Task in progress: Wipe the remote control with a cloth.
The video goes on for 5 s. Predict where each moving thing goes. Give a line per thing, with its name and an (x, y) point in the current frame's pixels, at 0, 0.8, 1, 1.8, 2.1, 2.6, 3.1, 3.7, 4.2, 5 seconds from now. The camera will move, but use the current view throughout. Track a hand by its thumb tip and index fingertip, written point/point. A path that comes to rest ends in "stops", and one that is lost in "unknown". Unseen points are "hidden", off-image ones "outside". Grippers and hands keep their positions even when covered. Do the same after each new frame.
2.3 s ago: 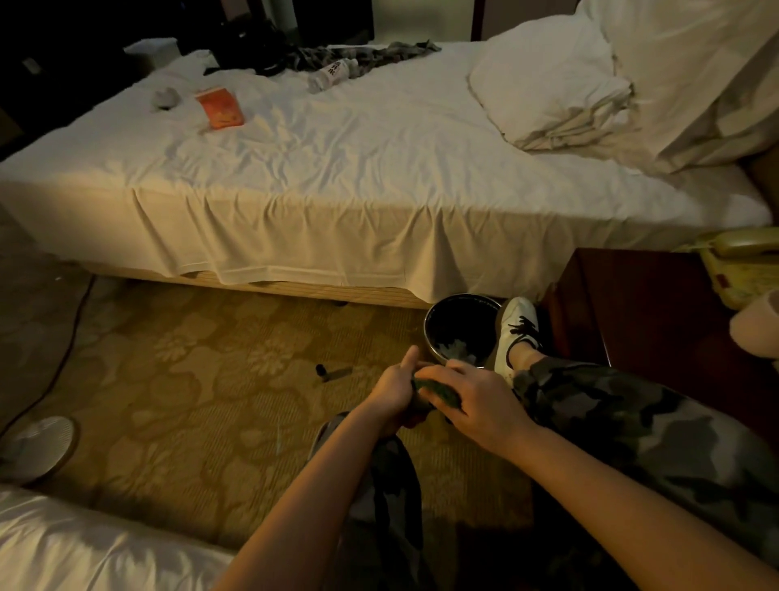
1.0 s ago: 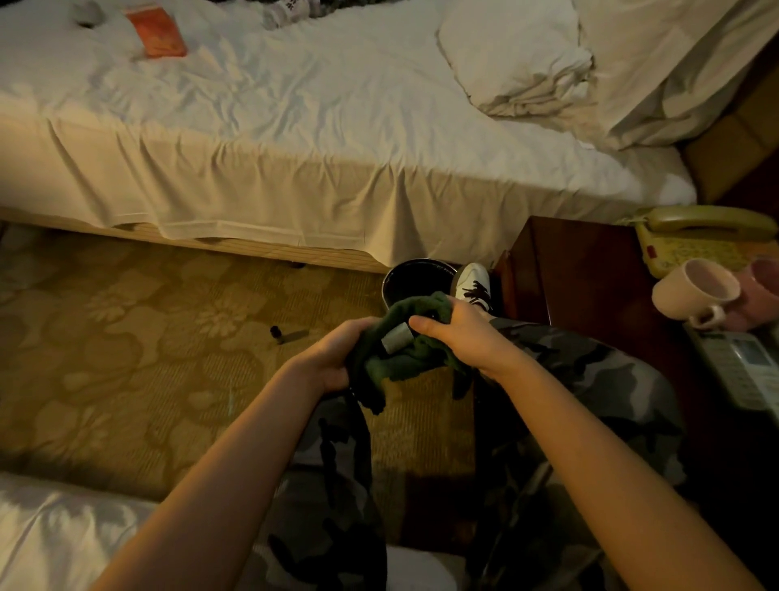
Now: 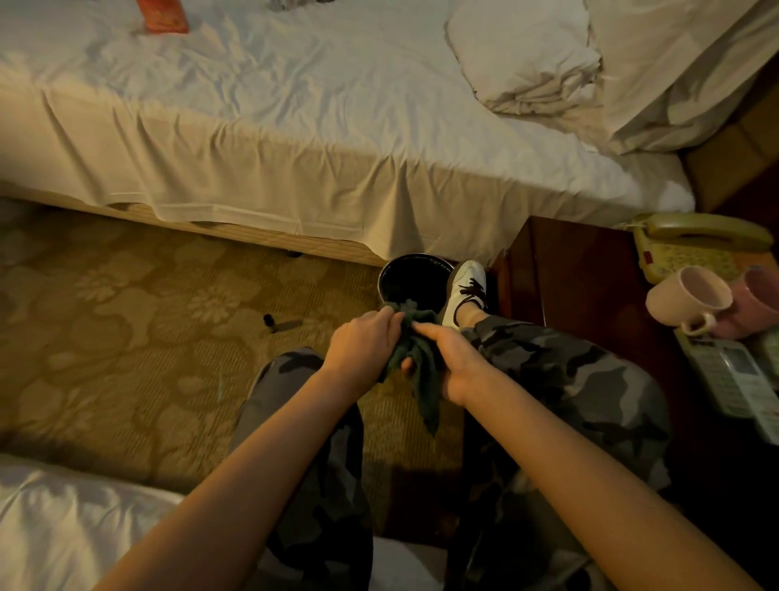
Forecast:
dark green cloth: (417, 356) (402, 338) (420, 375) (415, 339) (423, 342) (376, 303) (392, 376) (433, 338) (399, 303) (401, 339)
small dark bottle with pale label: hidden hidden hidden (421, 315) (405, 320) (396, 323) (387, 327) (409, 323) hidden hidden
left hand: (397, 310)/(390, 328) (385, 312)/(391, 339) (404, 338)/(400, 344) (406, 310)/(388, 290) (400, 312)/(393, 328) (376, 309)/(381, 332) (388, 307)/(381, 328) (397, 307)/(404, 322) (394, 316)/(386, 301) (376, 294)/(379, 342)
right hand: (407, 323)/(392, 329) (396, 302)/(398, 301) (409, 323)/(402, 336) (444, 282)/(431, 288) (447, 287)/(430, 290) (380, 309)/(390, 295) (413, 306)/(398, 329) (467, 298)/(453, 309) (396, 305)/(382, 299) (379, 328)/(374, 311)

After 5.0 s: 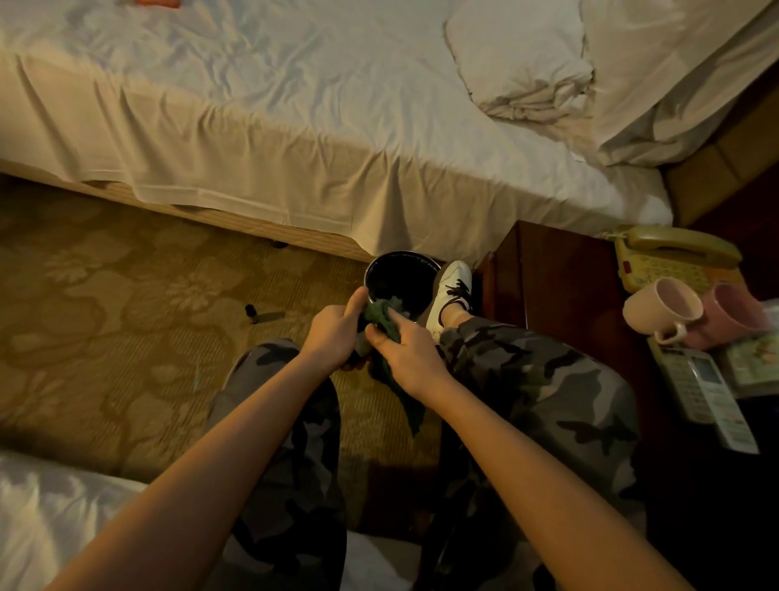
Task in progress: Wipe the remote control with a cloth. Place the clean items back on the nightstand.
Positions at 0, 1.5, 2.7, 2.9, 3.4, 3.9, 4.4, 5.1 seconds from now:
dark green cloth: (386, 335) (622, 389) (701, 401) (698, 401) (694, 400) (603, 290) (379, 294) (326, 343)
small dark bottle with pale label: hidden (758, 337) outside outside outside outside hidden hidden
white remote control: (721, 401) (721, 401) (721, 401) (716, 398) (721, 392) (703, 388) stops
left hand: (363, 289)/(364, 337) (615, 350)/(652, 349) (695, 387)/(697, 374) (691, 386)/(691, 374) (691, 384)/(692, 375) (594, 258)/(616, 249) (307, 256)/(318, 243) (251, 331)/(237, 330)
right hand: (365, 323)/(361, 306) (707, 318)/(723, 320) (762, 405)/outside (744, 420)/(771, 427) (750, 417)/(757, 410) (613, 284)/(603, 278) (387, 256)/(375, 276) (331, 320)/(330, 333)

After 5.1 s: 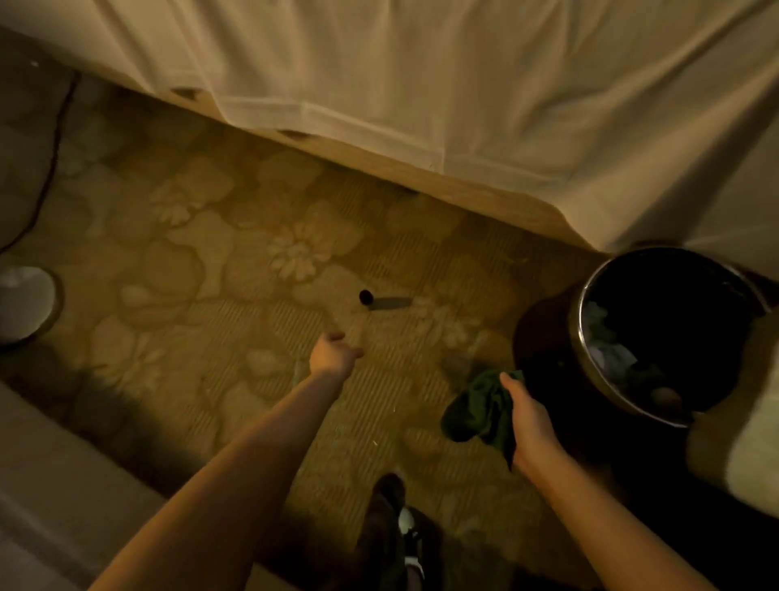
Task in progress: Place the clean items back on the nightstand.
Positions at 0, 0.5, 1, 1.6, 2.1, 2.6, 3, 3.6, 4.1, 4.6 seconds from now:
dark green cloth: (482, 412) (450, 400) (485, 419) hidden hidden hidden outside outside hidden hidden
small dark bottle with grey label: (366, 300) (367, 297) (402, 329) outside hidden hidden hidden hidden hidden hidden
left hand: (363, 352)/(345, 340) (379, 310)/(366, 290) (405, 336)/(393, 321) unknown
right hand: (497, 375)/(489, 386) (460, 374)/(453, 383) (484, 400)/(472, 401) unknown

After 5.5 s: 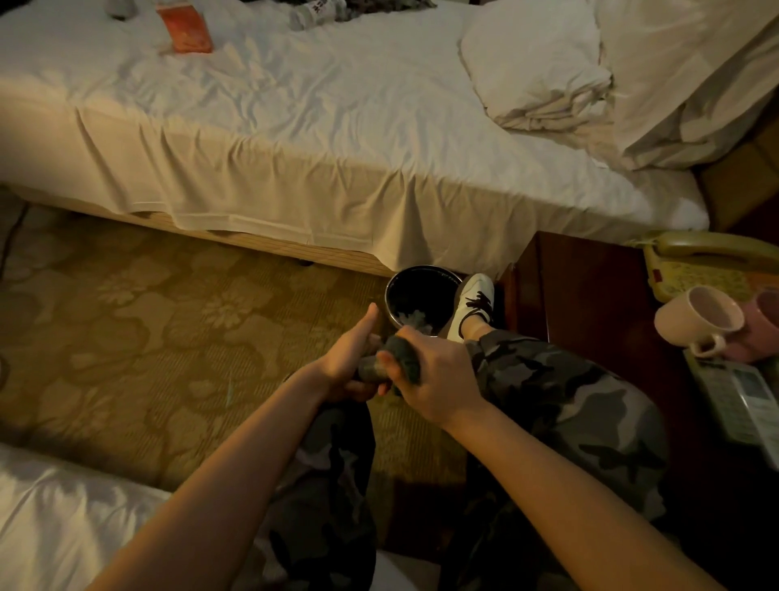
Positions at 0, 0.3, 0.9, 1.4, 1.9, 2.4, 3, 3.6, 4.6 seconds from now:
dark green cloth: (402, 361) (416, 380) (408, 378) (390, 358) (384, 354) (388, 340) (395, 344) (577, 336) (724, 448)
small dark bottle with grey label: (371, 367) (395, 360) (395, 344) (399, 341) (400, 332) (416, 324) (425, 322) (678, 346) outside
left hand: (377, 306)/(392, 381) (384, 300)/(405, 353) (394, 302)/(430, 326) (370, 289)/(417, 322) (351, 283)/(400, 309) (366, 294)/(408, 308) (374, 298)/(409, 309) (591, 316)/(596, 296) (732, 454)/(733, 426)
right hand: (379, 346)/(391, 348) (420, 313)/(411, 340) (409, 315)/(403, 323) (405, 316)/(419, 293) (409, 337)/(406, 307) (413, 324)/(417, 301) (418, 323)/(424, 299) (653, 341)/(663, 322) outside

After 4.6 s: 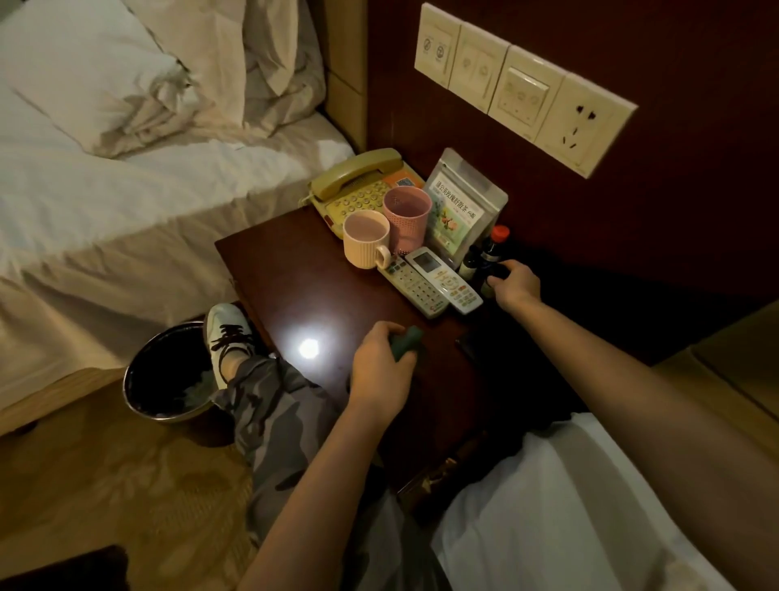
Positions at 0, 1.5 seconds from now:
dark green cloth: (404, 344) (357, 456)
small dark bottle with grey label: (492, 280) (482, 308)
left hand: (409, 345)/(401, 322) (261, 469)/(277, 457)
right hand: (492, 276)/(499, 264) (350, 466)/(362, 455)

